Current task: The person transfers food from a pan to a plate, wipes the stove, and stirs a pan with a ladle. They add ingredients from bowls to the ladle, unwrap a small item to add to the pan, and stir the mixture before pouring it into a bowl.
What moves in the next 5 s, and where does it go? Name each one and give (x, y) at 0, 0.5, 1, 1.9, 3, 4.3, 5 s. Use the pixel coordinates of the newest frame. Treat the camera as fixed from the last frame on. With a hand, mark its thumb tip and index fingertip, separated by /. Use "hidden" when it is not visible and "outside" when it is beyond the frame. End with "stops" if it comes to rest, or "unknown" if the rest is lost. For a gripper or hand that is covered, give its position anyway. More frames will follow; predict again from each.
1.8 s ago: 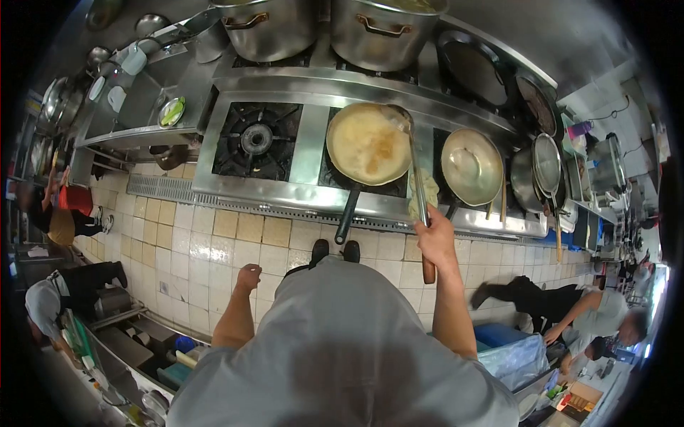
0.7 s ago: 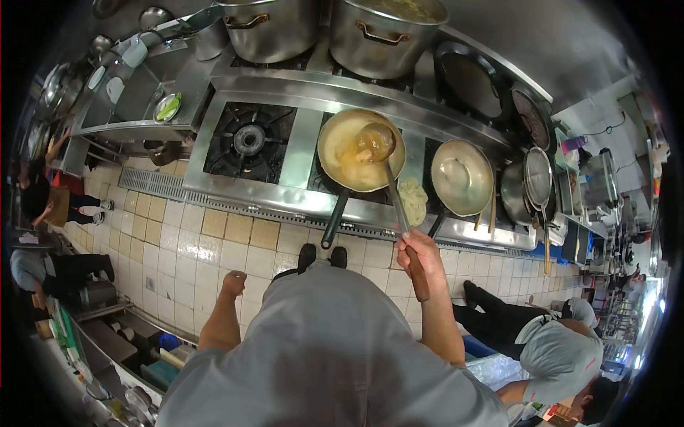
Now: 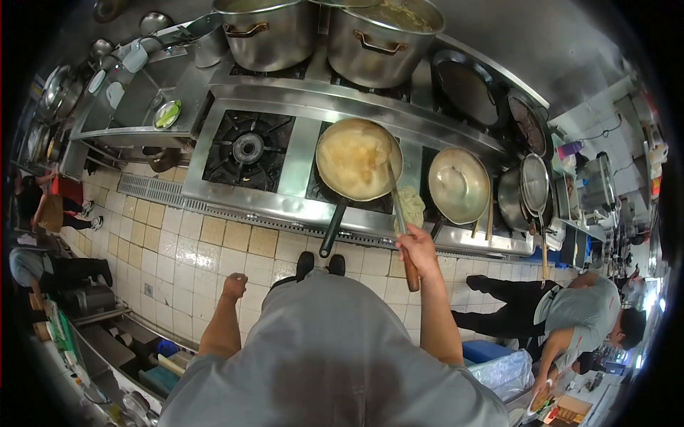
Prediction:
long steel ladle with wooden handle: (398, 207) (379, 221) (409, 196) (378, 217) (397, 199) (390, 212) (389, 217)
right hand: (399, 235)/(397, 227) (402, 252)/(388, 247) (414, 239)/(407, 230) (401, 243)/(384, 238) (396, 231)/(398, 216) (406, 244)/(399, 238) (405, 256)/(399, 249)

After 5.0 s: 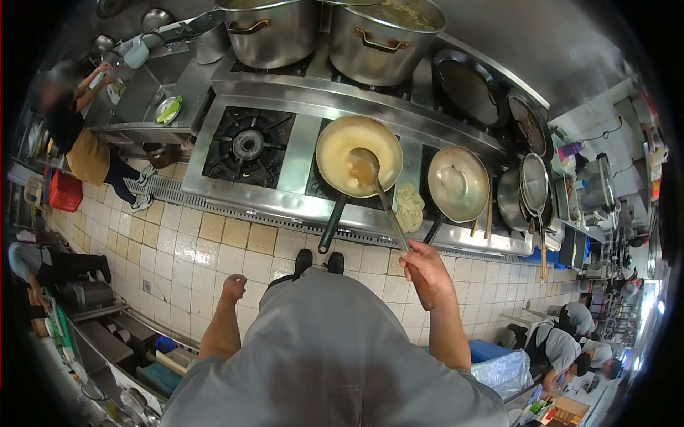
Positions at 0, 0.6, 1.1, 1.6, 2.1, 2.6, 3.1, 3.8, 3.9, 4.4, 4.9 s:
long steel ladle with wooden handle: (388, 213) (383, 220) (389, 221) (387, 212) (368, 225) (366, 237) (413, 262) outside outside outside (479, 297)
round pale scallop: hidden hidden hidden (354, 166) (334, 177) (334, 181) (403, 193) hidden hidden hidden hidden
left hand: (246, 278)/(244, 278) (247, 277)/(245, 277) (247, 275)/(246, 274) (249, 272)/(247, 273) (248, 272)/(247, 273) (251, 257)/(250, 257) (264, 259)/(260, 257) (367, 294)/(364, 293) (394, 319)/(392, 313) (345, 301)/(343, 297) (324, 310)/(318, 307)
right hand: (404, 253)/(398, 245) (398, 261)/(392, 248) (410, 257)/(400, 251) (405, 254)/(395, 244) (380, 277)/(377, 254) (371, 292)/(372, 268) (417, 292)/(407, 283) outside outside outside (466, 341)/(465, 332)

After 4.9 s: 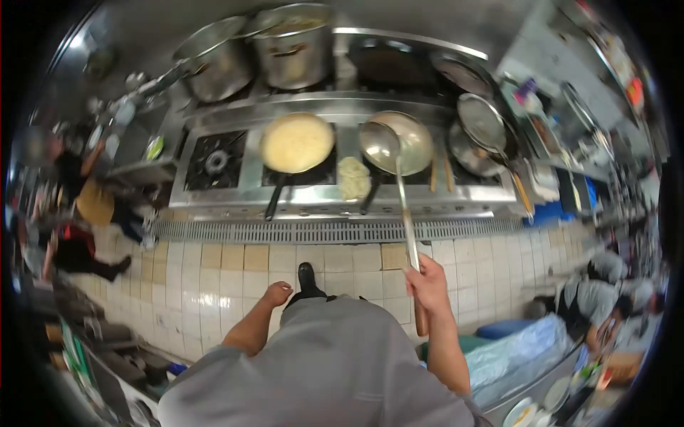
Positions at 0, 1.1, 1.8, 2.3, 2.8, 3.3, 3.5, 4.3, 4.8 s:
long steel ladle with wooden handle: (405, 211) (297, 170) (299, 159) (306, 149) (295, 169) (303, 169) (303, 169) (303, 167) (296, 172)
left hand: (293, 289)/(291, 289) (236, 263)/(237, 264) (233, 276)/(234, 279) (233, 281)/(234, 283) (234, 279)/(235, 281) (233, 277)/(234, 278) (233, 277)/(233, 279) (253, 209)/(260, 210) (276, 194)/(274, 201)
right hand: (411, 268)/(408, 258) (309, 185)/(305, 189) (305, 185)/(307, 185) (312, 172)/(316, 169) (308, 178)/(302, 182) (314, 195)/(315, 194) (316, 196)/(317, 193) (311, 193)/(313, 188) (307, 184)/(303, 188)

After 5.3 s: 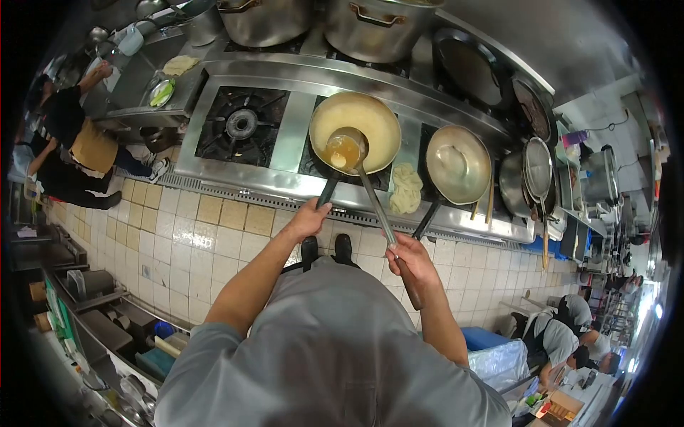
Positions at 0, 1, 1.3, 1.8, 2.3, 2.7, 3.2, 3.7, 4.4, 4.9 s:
long steel ladle with wooden handle: (378, 209) (372, 212) (370, 213) (378, 213) (520, 328) outside outside (508, 374) (423, 252) (423, 165)
round pale scallop: (338, 160) (335, 160) (334, 161) (344, 161) (561, 296) (538, 426) outside hidden hidden hidden
left hand: (330, 204)/(327, 211) (328, 203)/(325, 210) (327, 204)/(324, 212) (327, 203)/(325, 212) (312, 264)/(307, 263) (384, 274)/(382, 266) (394, 303)/(393, 293) (357, 307)/(350, 305) (257, 293)/(258, 280) (232, 244)/(232, 245)
right hand: (392, 244)/(382, 235) (383, 260)/(380, 245) (380, 265)/(378, 247) (389, 256)/(382, 251) (502, 355)/(502, 340) outside/(500, 426) outside (498, 378)/(495, 383) (414, 295)/(416, 278) (424, 227)/(428, 200)

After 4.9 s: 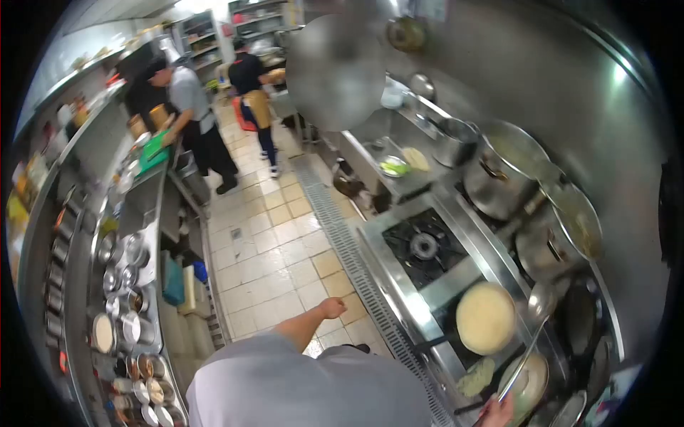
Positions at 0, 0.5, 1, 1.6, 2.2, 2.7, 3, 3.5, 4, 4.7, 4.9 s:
long steel ladle with wooden handle: (522, 361) (598, 285) (582, 249) (593, 251) (583, 316) (487, 365) (487, 364) (468, 367) (498, 369) (478, 360) (466, 363)
left hand: (346, 307)/(342, 307) (319, 336)/(317, 337) (333, 334)/(332, 332) (328, 333)/(322, 334) (327, 309)/(325, 313) (345, 304)/(343, 304) (351, 311)/(349, 310) (334, 329)/(332, 328) (335, 339)/(332, 337) (337, 334)/(333, 330) (335, 333)/(332, 331)
right hand: (493, 396)/(506, 383) (597, 302)/(595, 303) (591, 252)/(590, 254) (604, 248)/(601, 253) (596, 329)/(586, 322) (465, 381)/(482, 372) (474, 384)/(489, 375) (480, 385)/(474, 380) (491, 398)/(501, 382) (470, 381)/(477, 371) (472, 380)/(469, 376)

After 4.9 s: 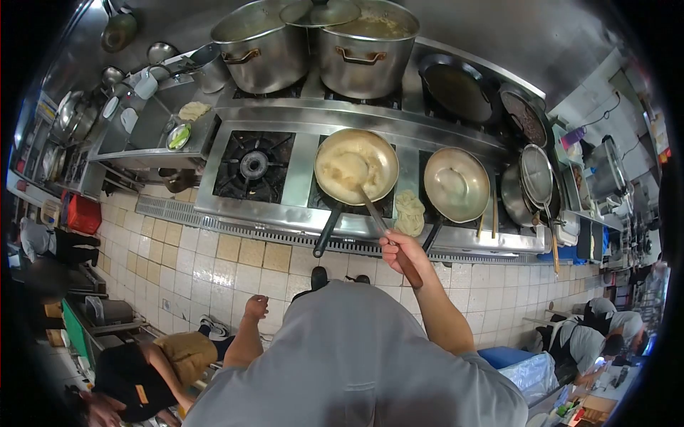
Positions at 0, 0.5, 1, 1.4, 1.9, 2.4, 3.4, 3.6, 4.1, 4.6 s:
long steel ladle with wooden handle: (377, 218) (403, 213) (428, 184) (400, 209) (387, 209) (369, 212) stops
left hand: (268, 298)/(266, 298) (270, 294)/(269, 294) (269, 294)/(267, 294) (267, 291)/(265, 291) (263, 300)/(263, 302) (261, 297)/(261, 300) (300, 269)/(299, 266) (314, 282)/(312, 280) (344, 317)/(342, 314) (332, 332)/(327, 328)
right hand: (387, 234)/(383, 232) (410, 242)/(405, 236) (427, 234)/(432, 206) (407, 252)/(403, 240) (381, 234)/(385, 219) (371, 245)/(384, 229) (413, 360)/(413, 361) (414, 386)/(412, 386) (417, 397)/(414, 395) (420, 389)/(416, 391)

